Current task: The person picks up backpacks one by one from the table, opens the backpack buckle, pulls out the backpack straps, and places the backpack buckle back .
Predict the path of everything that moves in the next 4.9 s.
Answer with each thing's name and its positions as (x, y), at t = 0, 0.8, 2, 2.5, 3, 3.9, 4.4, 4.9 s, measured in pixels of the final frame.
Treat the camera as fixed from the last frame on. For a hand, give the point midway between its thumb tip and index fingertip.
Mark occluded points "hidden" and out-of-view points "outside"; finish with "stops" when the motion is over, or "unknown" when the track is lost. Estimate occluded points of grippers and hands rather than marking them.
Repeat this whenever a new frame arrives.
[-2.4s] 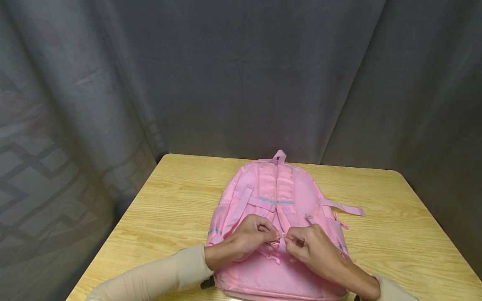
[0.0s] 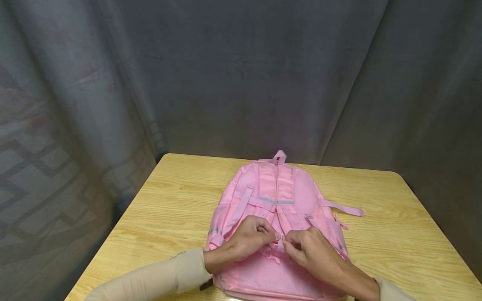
left hand: (281, 242) (284, 246) (283, 242) (283, 243) (285, 247) (280, 245) (277, 242) (273, 235)
right hand: (291, 250) (293, 253) (293, 251) (290, 246) (291, 238) (291, 249) (294, 251) (296, 251)

